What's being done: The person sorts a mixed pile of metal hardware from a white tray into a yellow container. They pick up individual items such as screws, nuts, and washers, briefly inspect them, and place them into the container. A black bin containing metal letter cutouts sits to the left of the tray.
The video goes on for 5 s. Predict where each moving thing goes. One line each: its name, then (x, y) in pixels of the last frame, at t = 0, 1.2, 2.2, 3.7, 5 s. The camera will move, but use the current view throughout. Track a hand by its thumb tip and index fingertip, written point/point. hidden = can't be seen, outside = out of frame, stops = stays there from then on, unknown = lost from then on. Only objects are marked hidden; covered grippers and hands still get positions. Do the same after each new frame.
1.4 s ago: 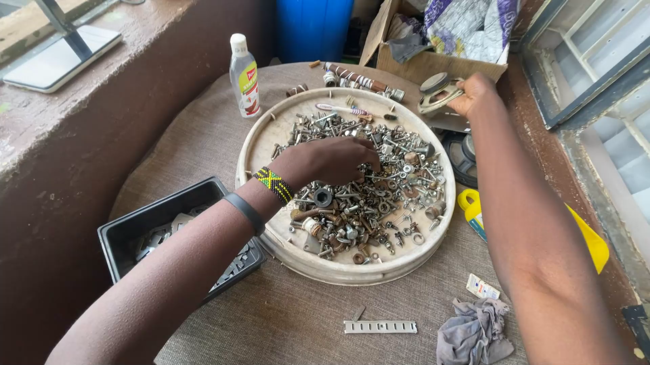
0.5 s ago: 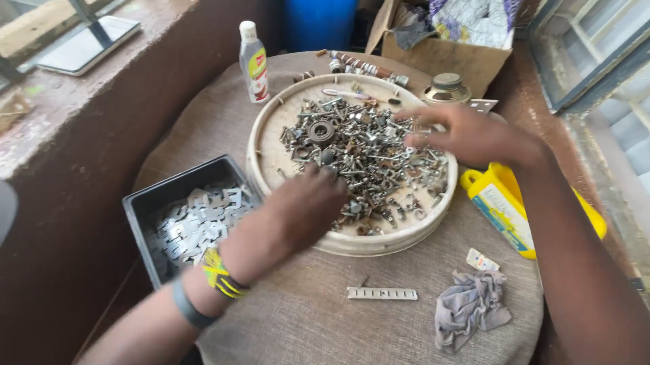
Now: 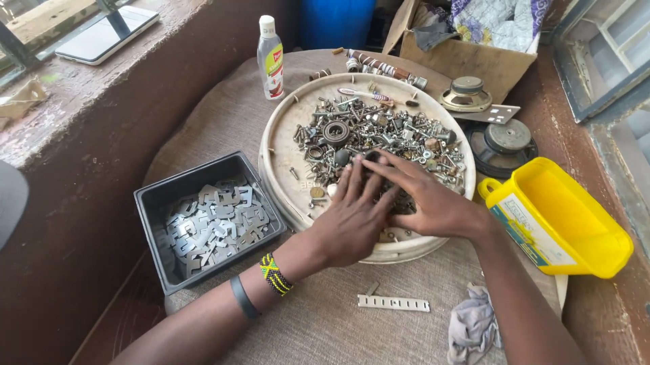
left hand: (375, 225)/(398, 185) (369, 168)/(369, 151) (370, 212)/(377, 203) (343, 205)/(363, 178) (360, 178)/(373, 160)
right hand: (385, 225)/(364, 165) (428, 155)/(415, 145) (539, 202)/(538, 185) (424, 236)/(413, 183) (387, 186)/(384, 181)

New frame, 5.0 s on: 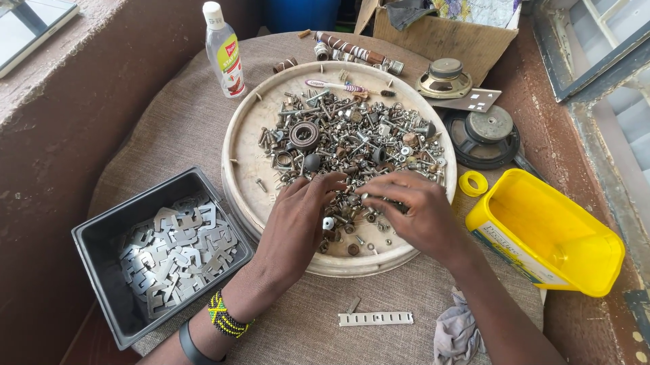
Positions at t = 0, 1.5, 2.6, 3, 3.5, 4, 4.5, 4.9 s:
yellow plastic container: (546, 231) (546, 231) (546, 231) (546, 231) (546, 231) (546, 231) (546, 231) (527, 231)
left hand: (333, 196)/(346, 175) (330, 193)/(327, 192) (371, 201)/(363, 185) (328, 213)/(347, 194) (333, 215)/(346, 197) (325, 222)/(340, 203) (330, 215)/(342, 197) (327, 220)/(341, 204)
right hand: (364, 201)/(361, 193) (369, 201)/(357, 187) (382, 192)/(380, 187) (529, 180)/(537, 170) (519, 176)/(518, 160) (460, 161)/(459, 153) (532, 206)/(537, 176) (568, 229)/(579, 210)

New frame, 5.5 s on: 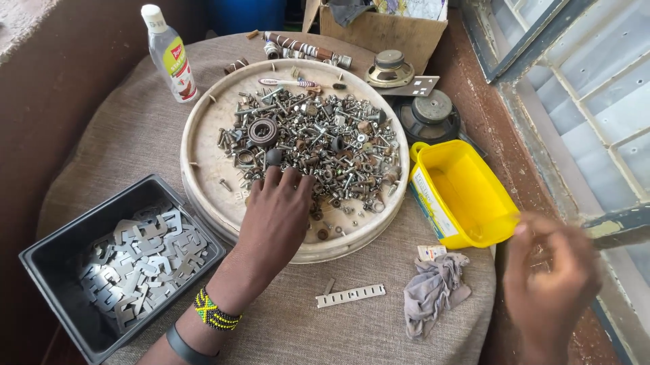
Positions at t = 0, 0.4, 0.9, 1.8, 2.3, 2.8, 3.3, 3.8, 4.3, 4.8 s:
grey cloth rag: (434, 292) (435, 309) (439, 330) (105, 136) (131, 118) stops
small metal bolt: hidden hidden hidden hidden hidden (353, 156) (449, 179) hidden hidden hidden
small metal nut: hidden hidden hidden hidden hidden hidden hidden hidden (358, 156) (444, 159)
left hand: (294, 203)/(307, 185) (294, 204)/(309, 183) (296, 203)/(306, 194) (305, 203)/(311, 200) (303, 188)/(305, 158) (312, 182)/(316, 166) (301, 203)/(319, 174) (328, 167)/(331, 169) (329, 168)/(330, 151) (321, 206)/(321, 204)
right hand: (513, 227)/(508, 219) (433, 314)/(419, 284) (376, 271)/(357, 238) (100, 137)/(83, 134) (286, 158)/(272, 140) (355, 175)/(356, 149) (453, 172)/(459, 157) (333, 196)/(332, 157) (366, 169)/(363, 154) (465, 154)/(470, 140)

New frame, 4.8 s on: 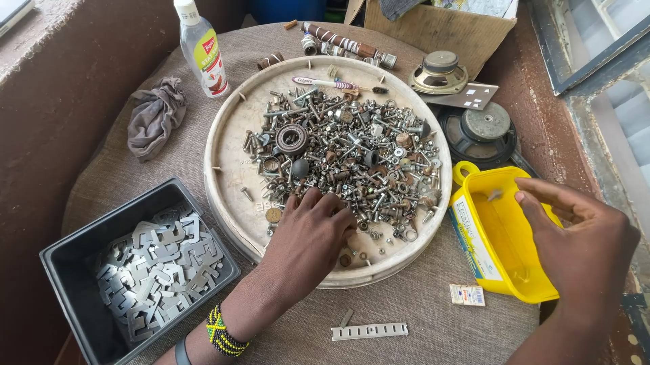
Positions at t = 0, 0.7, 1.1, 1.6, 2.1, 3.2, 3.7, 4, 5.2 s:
small dark nut: hidden hidden hidden hidden hidden (369, 233) (515, 181) hidden hidden
left hand: (345, 232)/(345, 230) (380, 252)/(373, 235) (365, 229)/(369, 216) (359, 206)/(359, 196) (378, 230)/(369, 217) (374, 233)/(354, 231) (338, 253)/(326, 238) (374, 241)/(349, 229) (357, 231)/(351, 222)
right hand: (522, 195)/(530, 178) (530, 231)/(558, 203) (398, 245)/(393, 227) (461, 216)/(458, 192) (385, 248)/(382, 209) (367, 247)/(370, 214) (525, 185)/(520, 169) (520, 185)/(508, 173) (426, 217)/(426, 183)

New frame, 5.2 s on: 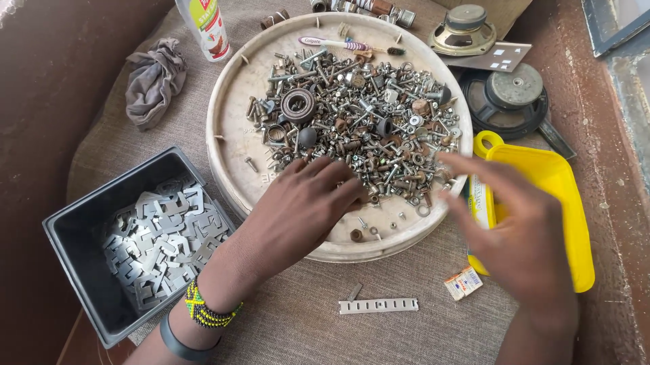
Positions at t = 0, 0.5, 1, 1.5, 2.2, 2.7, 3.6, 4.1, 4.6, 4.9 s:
left hand: (364, 207)/(357, 197) (380, 201)/(383, 189) (348, 204)/(344, 195) (392, 210)/(375, 192) (383, 207)/(376, 195) (373, 229)/(367, 213) (386, 211)/(380, 201) (337, 232)/(353, 235) (388, 212)/(392, 196) (392, 233)/(407, 212)
right hand: (440, 192)/(443, 154) (429, 200)/(434, 174) (483, 178)/(480, 152) (383, 233)/(388, 179) (507, 165)/(493, 160) (458, 183)/(470, 170) (398, 217)/(402, 203) (565, 172)/(541, 137) (392, 216)/(402, 189) (536, 160)/(541, 144)

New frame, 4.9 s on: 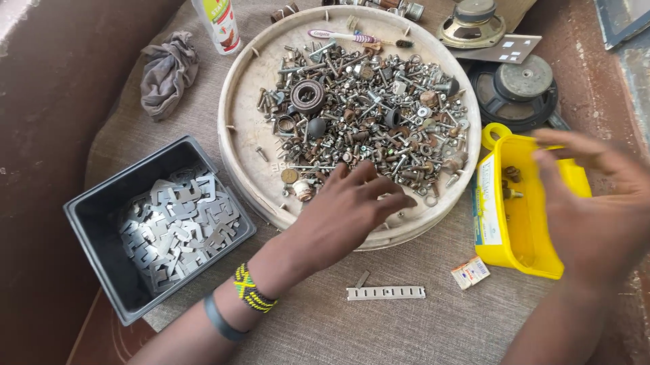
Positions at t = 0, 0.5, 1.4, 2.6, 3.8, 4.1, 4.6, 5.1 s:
small rusty washer: hidden hidden hidden hidden (390, 184) (402, 186) (544, 143) hidden
left hand: (398, 221)/(412, 200) (400, 213)/(395, 201) (382, 192)/(387, 187) (385, 214)/(382, 182) (388, 178)/(379, 164) (389, 184)/(385, 166) (365, 187)/(350, 189) (393, 185)/(386, 183)
right hand: (541, 147)/(546, 131) (467, 172)/(444, 164) (561, 147)/(537, 129) (541, 142)/(545, 140) (393, 186)/(397, 176) (412, 183)/(419, 188) (558, 139)/(558, 139) (396, 196)/(406, 178)

